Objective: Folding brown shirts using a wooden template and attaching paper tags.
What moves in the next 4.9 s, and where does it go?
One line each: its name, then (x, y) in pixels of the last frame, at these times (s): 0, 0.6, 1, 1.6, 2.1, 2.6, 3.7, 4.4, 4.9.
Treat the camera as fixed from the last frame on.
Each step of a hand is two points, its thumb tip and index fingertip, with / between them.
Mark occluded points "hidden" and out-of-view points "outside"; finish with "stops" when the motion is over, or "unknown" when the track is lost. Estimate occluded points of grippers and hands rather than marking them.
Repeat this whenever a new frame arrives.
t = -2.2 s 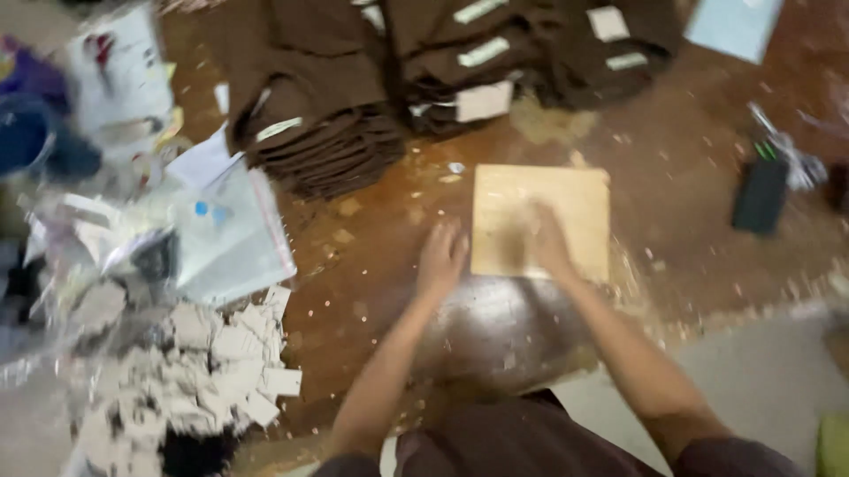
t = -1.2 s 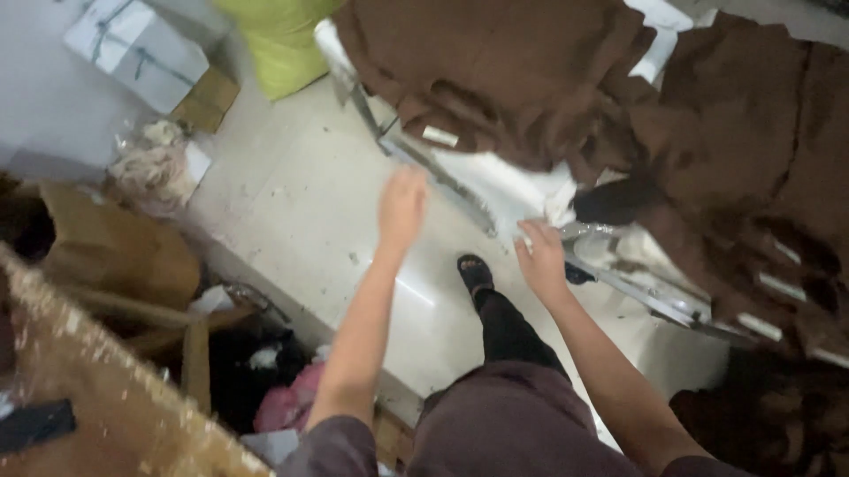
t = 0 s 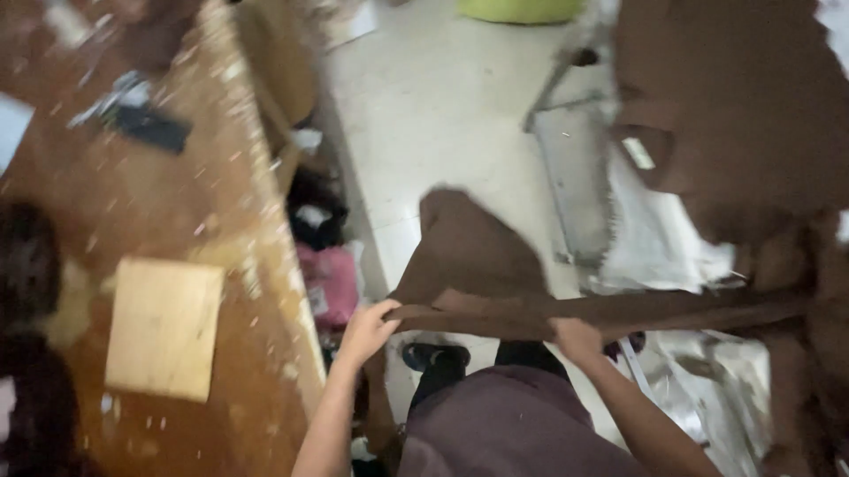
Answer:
wooden folding board: (165, 327) (165, 327) (165, 327) (165, 327) (115, 325) hidden outside stops
brown shirt: (478, 276) (223, 420) (233, 419) (202, 417) (215, 413) (212, 425) (240, 394) (188, 430) (165, 472)
left hand: (398, 324)/(402, 313) outside outside outside (176, 415)/(155, 423) outside outside outside outside
right hand: (560, 338)/(557, 328) (53, 415)/(50, 419) (195, 476)/(169, 471) (143, 377)/(118, 368) (136, 312)/(146, 275) unknown

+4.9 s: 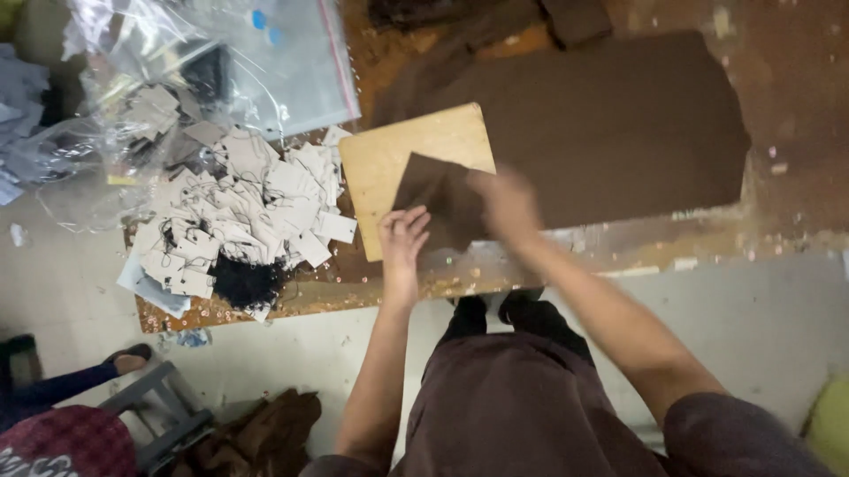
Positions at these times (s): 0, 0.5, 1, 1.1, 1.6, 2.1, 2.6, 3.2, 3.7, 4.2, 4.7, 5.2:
brown shirt: (570, 143) (569, 119) (571, 108) (563, 102) (572, 87) (564, 115) (567, 108) (554, 141) (548, 138) (529, 158) (546, 156) (553, 154)
left hand: (410, 219)/(418, 215) (439, 186)/(439, 184) (441, 79)/(428, 65) (427, 63)/(403, 46) (416, 59)/(401, 65) (423, 61)/(409, 63) (421, 45)/(405, 61) (429, 179)/(416, 170) (421, 175)/(422, 168) (429, 220)/(416, 200) (527, 177)/(508, 164) (693, 169)/(685, 142)
right hand: (475, 212)/(475, 174) (709, 94)/(706, 61) (597, 51)/(600, 33) (578, 48)/(582, 41) (641, 26)/(633, 39) (621, 95)/(617, 80) (638, 8)/outside (592, 77)/(594, 43) (566, 255)/(550, 247) (430, 142)/(426, 116) (674, 86)/(683, 60) (700, 89)/(695, 62)

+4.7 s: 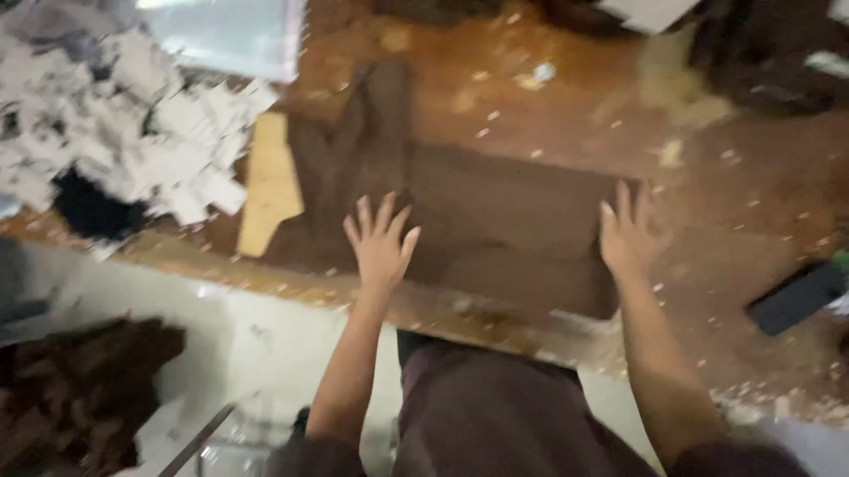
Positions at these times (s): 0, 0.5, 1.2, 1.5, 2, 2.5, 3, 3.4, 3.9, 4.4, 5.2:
wooden folding board: (271, 183) (271, 183) (271, 183) (271, 183) (271, 183) (269, 160) (432, 281) (451, 223) (584, 185) (591, 180) (591, 180)
brown shirt: (458, 212) (459, 207) (430, 221) (433, 219) (361, 216) (340, 193) (366, 221) (366, 191) (360, 188) (337, 169) (337, 169)
left hand: (425, 229)/(414, 207) (580, 282)/(584, 255) (518, 289)/(518, 283) (529, 311)/(491, 292) (283, 256)/(295, 265) (260, 244)/(255, 248) (357, 307)/(354, 295) (371, 287)/(353, 286) (329, 260)/(329, 272) (185, 192)/(180, 195) (109, 139)/(118, 128)
right hand: (594, 201)/(613, 180) (616, 212)/(624, 185) (582, 207)/(569, 202) (557, 255)/(536, 249) (266, 207)/(284, 192) (317, 144)/(326, 117) (401, 205)/(391, 199) (448, 244)/(452, 251) (607, 218)/(612, 200) (258, 172)/(281, 150) (321, 194)/(321, 159)

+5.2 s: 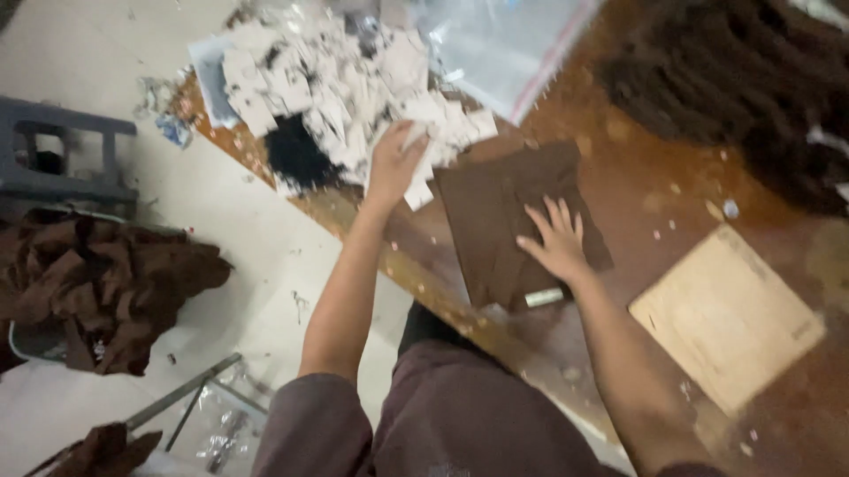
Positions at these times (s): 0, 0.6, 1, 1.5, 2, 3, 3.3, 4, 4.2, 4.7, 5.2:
paper hang tag: (415, 138) (593, 329) (578, 334) (580, 360) (571, 356) (641, 359) (654, 366) (630, 350) (628, 348) (577, 360) (588, 377)
left hand: (425, 140)/(424, 131) (591, 295)/(586, 270) (558, 303)/(560, 281) (580, 335)/(580, 326) (576, 331)/(576, 323) (612, 316)/(615, 301) (609, 318)/(622, 320) (545, 337)/(550, 321) (530, 304)/(530, 301) (537, 312)/(542, 308) (522, 277)/(523, 281)
right hand: (521, 240)/(529, 211) (574, 300)/(580, 287) (670, 301)/(660, 306) (632, 319)/(621, 324) (572, 313)/(562, 312) (616, 298)/(616, 293) (626, 312)/(621, 312) (643, 334)/(632, 340) (542, 317)/(543, 318) (530, 304)/(526, 303) (537, 350)/(538, 343)

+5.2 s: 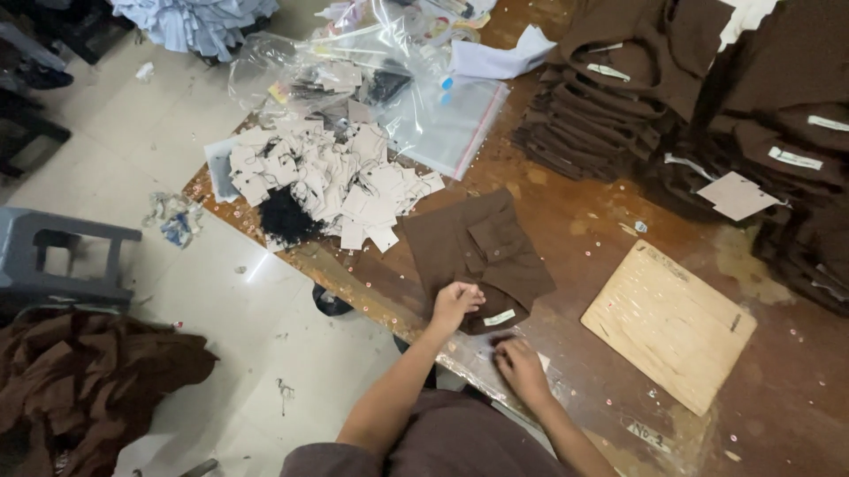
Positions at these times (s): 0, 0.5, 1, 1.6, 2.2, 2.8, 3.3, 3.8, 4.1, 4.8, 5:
brown shirt: (478, 257) (477, 260) (477, 261) (477, 257) (476, 257) (483, 251) (478, 247) (477, 251) (492, 285) (666, 1) (660, 17)
paper hang tag: (541, 362) (519, 360) (508, 348) (499, 348) (497, 348) (489, 338) (462, 274) (462, 274) (469, 297) outside (623, 5)
left hand: (475, 287)/(478, 292) (493, 307)/(495, 288) (496, 323)/(508, 303) (495, 318)/(505, 296) (494, 316)/(503, 294) (466, 312)/(470, 300) (447, 291)/(445, 286) (455, 303)/(453, 298) (467, 315)/(435, 305) outside (606, 7)/(605, 15)
right hand: (500, 355)/(500, 348) (516, 347)/(512, 335) (508, 325)/(509, 323) (500, 317)/(500, 315) (498, 317)/(496, 315) (493, 346)/(497, 340) (498, 299)/(502, 278) (495, 318)/(499, 286) (515, 287)/(533, 287) outside (708, 27)/(728, 25)

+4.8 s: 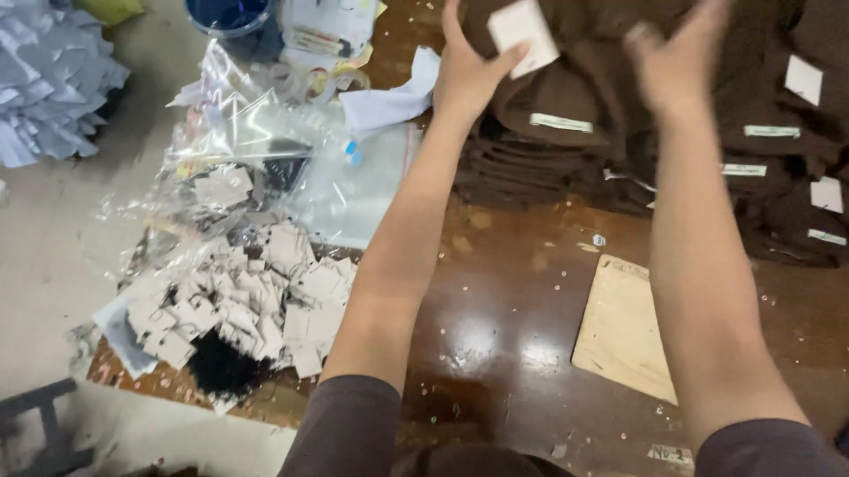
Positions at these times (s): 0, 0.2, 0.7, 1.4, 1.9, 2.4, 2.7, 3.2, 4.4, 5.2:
brown shirt: (564, 64) (557, 71) (582, 89) (582, 89) (582, 89) (582, 89) (582, 89) (582, 89) (582, 89) hidden
paper hang tag: (523, 37) (515, 71) (554, 92) hidden hidden hidden hidden hidden hidden hidden
brown shirt: hidden hidden hidden outside outside outside outside outside outside (681, 447)
left hand: (521, 58)/(461, 14) (496, 75)/(496, 68) (561, 414)/(569, 405) outside outside outside outside outside outside (466, 429)/(463, 403)
right hand: (635, 40)/(702, 4) (618, 79)/(636, 60) (574, 423)/(587, 411) outside outside outside outside outside outside (619, 416)/(642, 397)

